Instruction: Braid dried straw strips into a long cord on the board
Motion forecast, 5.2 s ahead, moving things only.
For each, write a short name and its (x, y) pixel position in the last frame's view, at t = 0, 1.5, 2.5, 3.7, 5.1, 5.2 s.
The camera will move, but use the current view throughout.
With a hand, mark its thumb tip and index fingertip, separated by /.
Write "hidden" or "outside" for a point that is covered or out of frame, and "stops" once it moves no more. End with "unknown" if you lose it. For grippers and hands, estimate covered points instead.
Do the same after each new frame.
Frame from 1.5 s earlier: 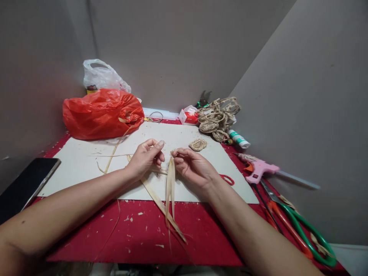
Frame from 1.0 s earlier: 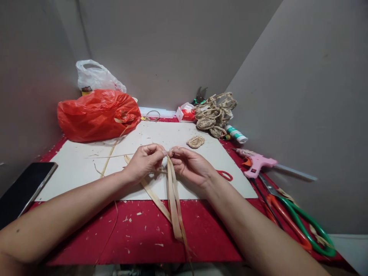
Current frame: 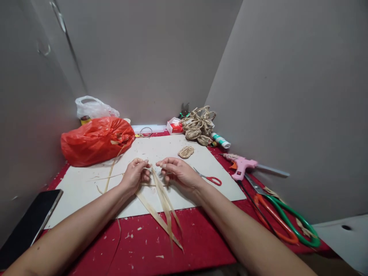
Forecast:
bunch of dried straw strips: (160, 190) (152, 188) (149, 162) (154, 151) (150, 153) (150, 153)
left hand: (150, 161)/(145, 165) (164, 172)/(161, 171) (157, 150)/(153, 147) (152, 142)/(152, 142) (149, 142)/(149, 142) (149, 143)/(148, 143)
right hand: (160, 166)/(161, 167) (178, 149)/(181, 154) (155, 140)/(156, 144) (152, 137)/(153, 138) (149, 141)/(151, 142) (150, 141)/(151, 142)

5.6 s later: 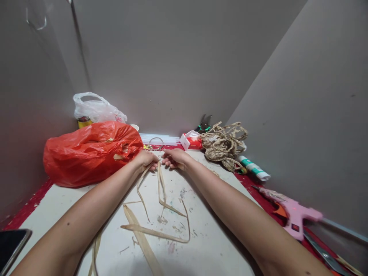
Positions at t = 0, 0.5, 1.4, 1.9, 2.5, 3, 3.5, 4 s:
bunch of dried straw strips: (160, 176) (160, 175) (162, 161) (164, 168) stops
left hand: (159, 160)/(159, 161) (159, 161)/(159, 160) (159, 154)/(161, 153) (160, 158)/(162, 159) (162, 157)/(160, 157) unknown
right hand: (164, 150)/(163, 156) (162, 154)/(162, 157) (160, 152)/(161, 152) (161, 154)/(163, 155) (164, 161)/(165, 161) stops

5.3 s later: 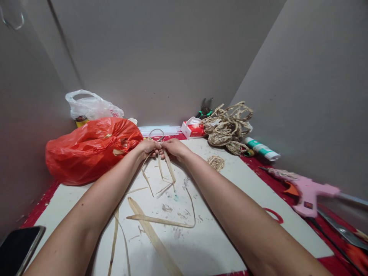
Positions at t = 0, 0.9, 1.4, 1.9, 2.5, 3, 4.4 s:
right hand: (160, 144)/(160, 150) (162, 148)/(165, 149) (163, 149)/(168, 148) (163, 150)/(166, 150) (165, 150)/(166, 153) (168, 149)/(168, 152) (159, 144)/(165, 150)

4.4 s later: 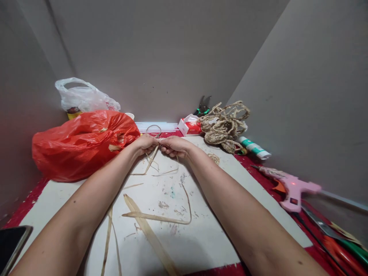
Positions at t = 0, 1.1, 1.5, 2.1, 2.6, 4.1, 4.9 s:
bunch of dried straw strips: (154, 154) (156, 154) (156, 156) (167, 163) (165, 153) (150, 159) (157, 154)
left hand: (160, 145)/(154, 144) (163, 145)/(158, 146) (161, 146)/(158, 147) (171, 155)/(167, 157) (165, 142)/(162, 145) (160, 146)/(156, 145) (163, 147)/(158, 147)
right hand: (156, 140)/(162, 146) (159, 144)/(166, 146) (160, 146)/(164, 146) (160, 144)/(167, 143) (162, 145)/(166, 146) (151, 160)/(157, 164) (160, 145)/(165, 150)

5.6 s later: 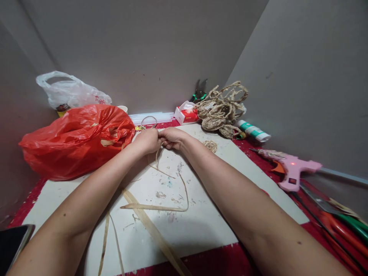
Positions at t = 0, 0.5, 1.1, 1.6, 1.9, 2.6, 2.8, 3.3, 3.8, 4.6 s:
bunch of dried straw strips: (158, 154) (162, 145) (163, 147) (162, 148) (157, 155) (158, 147) (158, 147) (159, 149) (160, 142) (163, 148)
left hand: (163, 143)/(159, 144) (158, 137)/(158, 139) (159, 139)/(154, 141) (156, 138)/(150, 139) (155, 139)/(150, 138) (158, 138)/(154, 141) (158, 138)/(154, 141) (156, 140)/(152, 141) (153, 129)/(151, 132) (158, 140)/(154, 142)
right hand: (155, 137)/(161, 137) (156, 137)/(158, 139) (159, 141)/(160, 144) (157, 141)/(157, 145) (151, 151)/(154, 154) (153, 134)/(158, 140) (153, 137)/(160, 141) (151, 137)/(159, 138) (156, 136)/(157, 137) (161, 142)/(162, 144)

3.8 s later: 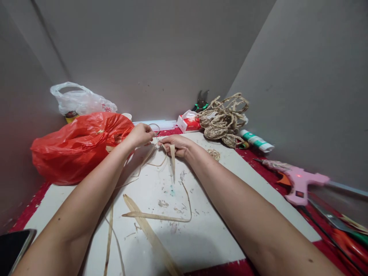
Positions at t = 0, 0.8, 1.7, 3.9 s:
bunch of dried straw strips: (164, 150) (166, 155) (154, 153) (165, 152)
left hand: (157, 137)/(154, 139) (162, 147)/(158, 149) unknown
right hand: (160, 143)/(160, 144) (165, 150)/(166, 151) (155, 148)/(163, 154) (161, 147)/(163, 147)

